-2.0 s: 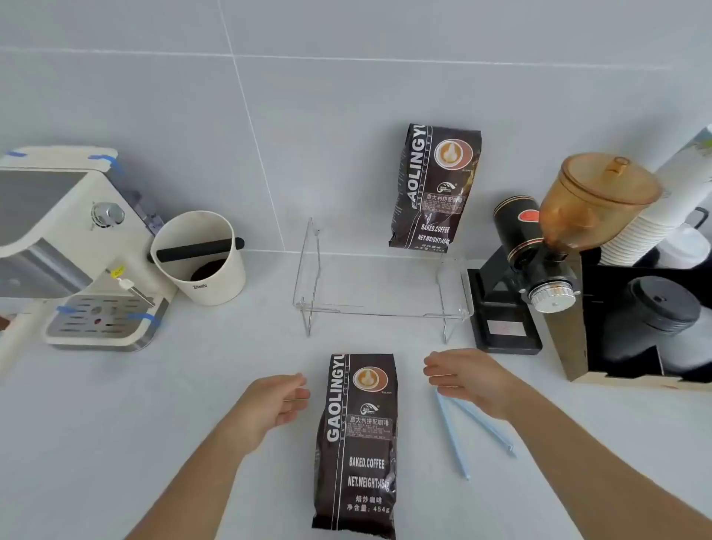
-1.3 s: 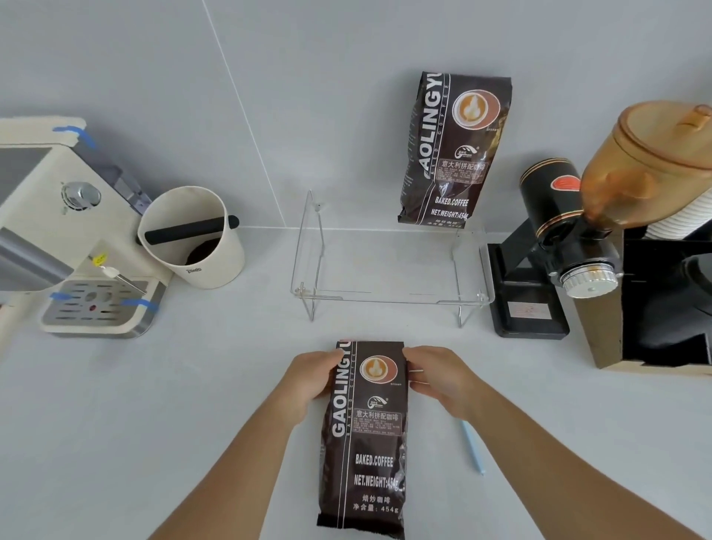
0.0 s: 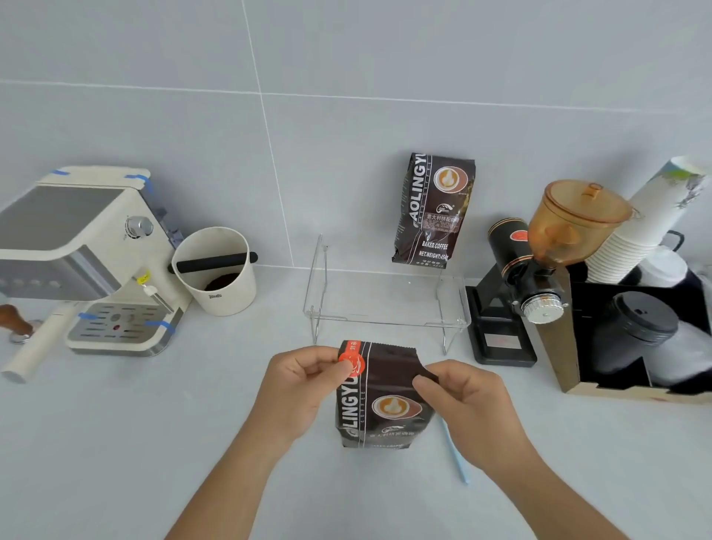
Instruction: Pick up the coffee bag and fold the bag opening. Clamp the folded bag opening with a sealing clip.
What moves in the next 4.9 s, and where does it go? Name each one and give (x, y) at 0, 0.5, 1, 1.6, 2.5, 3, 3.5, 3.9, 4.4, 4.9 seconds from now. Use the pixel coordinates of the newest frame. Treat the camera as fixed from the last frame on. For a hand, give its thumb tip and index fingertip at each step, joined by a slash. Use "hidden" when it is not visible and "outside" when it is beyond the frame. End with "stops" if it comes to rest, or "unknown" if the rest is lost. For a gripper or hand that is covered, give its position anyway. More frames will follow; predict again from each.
dark brown coffee bag: (380, 397) (389, 424) (386, 427) (386, 431) (386, 444) (388, 444) (389, 438) (389, 437) (389, 433) (388, 430)
light blue sealing clip: (457, 457) (457, 457) (457, 457) (457, 457) (457, 457) (457, 457) (457, 457) (465, 431) (457, 411) (460, 357)
left hand: (349, 367)/(356, 362) (361, 386)/(365, 380) (359, 384)/(359, 346) (362, 381)/(364, 380) (370, 405)/(378, 399) (367, 406)/(378, 406) (362, 404)/(370, 402) (361, 404)/(371, 399) (364, 402)/(357, 389) (355, 395)/(366, 389)
right hand: (418, 381)/(410, 387) (422, 398)/(426, 376) (408, 390)/(398, 365) (408, 384)/(406, 387) (406, 423)/(394, 407) (431, 411)/(419, 405) (494, 411)/(487, 414) (507, 452)/(510, 465) (505, 431)/(508, 445) (507, 378)/(500, 373)

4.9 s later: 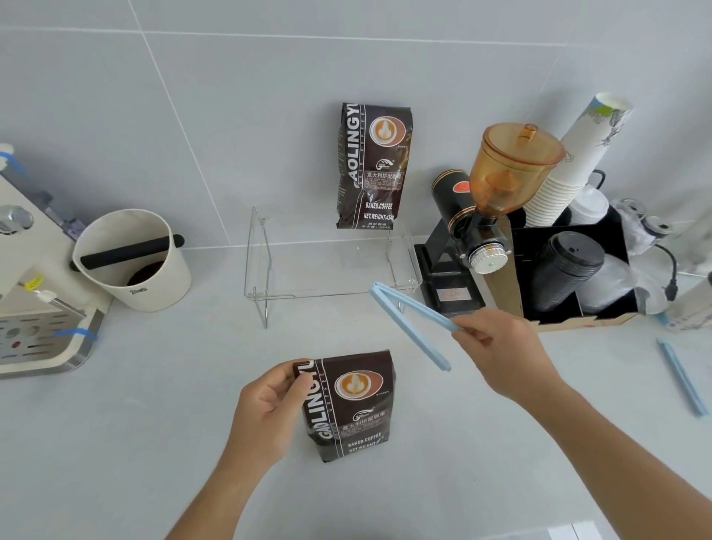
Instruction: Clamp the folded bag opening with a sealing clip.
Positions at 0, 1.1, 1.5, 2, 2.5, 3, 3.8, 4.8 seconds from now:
light blue sealing clip: (414, 318) (323, 376) (317, 380) (319, 383) (318, 384) (331, 377) (345, 378) (350, 382)
left hand: (310, 376)/(321, 368) (314, 375)/(325, 375) (318, 386)/(310, 345) (314, 385)/(315, 344) (316, 380)/(317, 352) (316, 380)/(317, 361) (341, 366)/(345, 341) (339, 366)/(344, 354)
right hand: (460, 332)/(453, 328) (389, 340)/(377, 336) (390, 337)/(375, 338) (391, 338)/(375, 339) (399, 358)/(383, 354) (390, 352)/(389, 358) (388, 368)/(377, 349) (391, 366)/(382, 347)

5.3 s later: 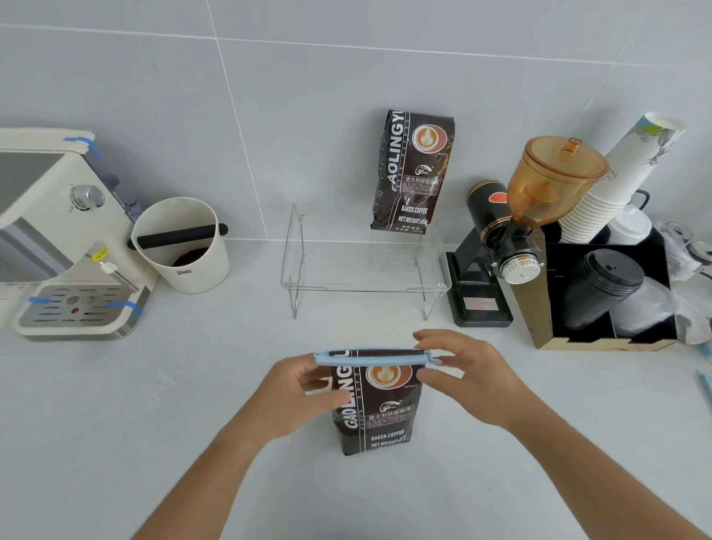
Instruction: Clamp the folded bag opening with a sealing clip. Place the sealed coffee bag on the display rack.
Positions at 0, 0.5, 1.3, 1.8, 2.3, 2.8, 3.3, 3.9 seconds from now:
dark brown coffee bag: (376, 402) (379, 396) (373, 313) (352, 203) (334, 163) (333, 170) stops
light blue sealing clip: (375, 359) (377, 346) (375, 256) (353, 137) (338, 108) (336, 130) (334, 125) (333, 117)
left hand: (345, 397)/(351, 366) (351, 415)/(348, 362) (348, 342)/(334, 296) (316, 234)/(310, 188) (303, 180)/(296, 145) (311, 183)/(308, 157) (322, 208)/(303, 160) (318, 206)/(299, 166)
right hand: (421, 372)/(414, 350) (395, 419)/(394, 365) (391, 335)/(395, 293) (364, 226)/(378, 188) (342, 184)/(351, 163) (340, 190)/(347, 170) (345, 195)/(352, 165) (345, 194)/(349, 163)

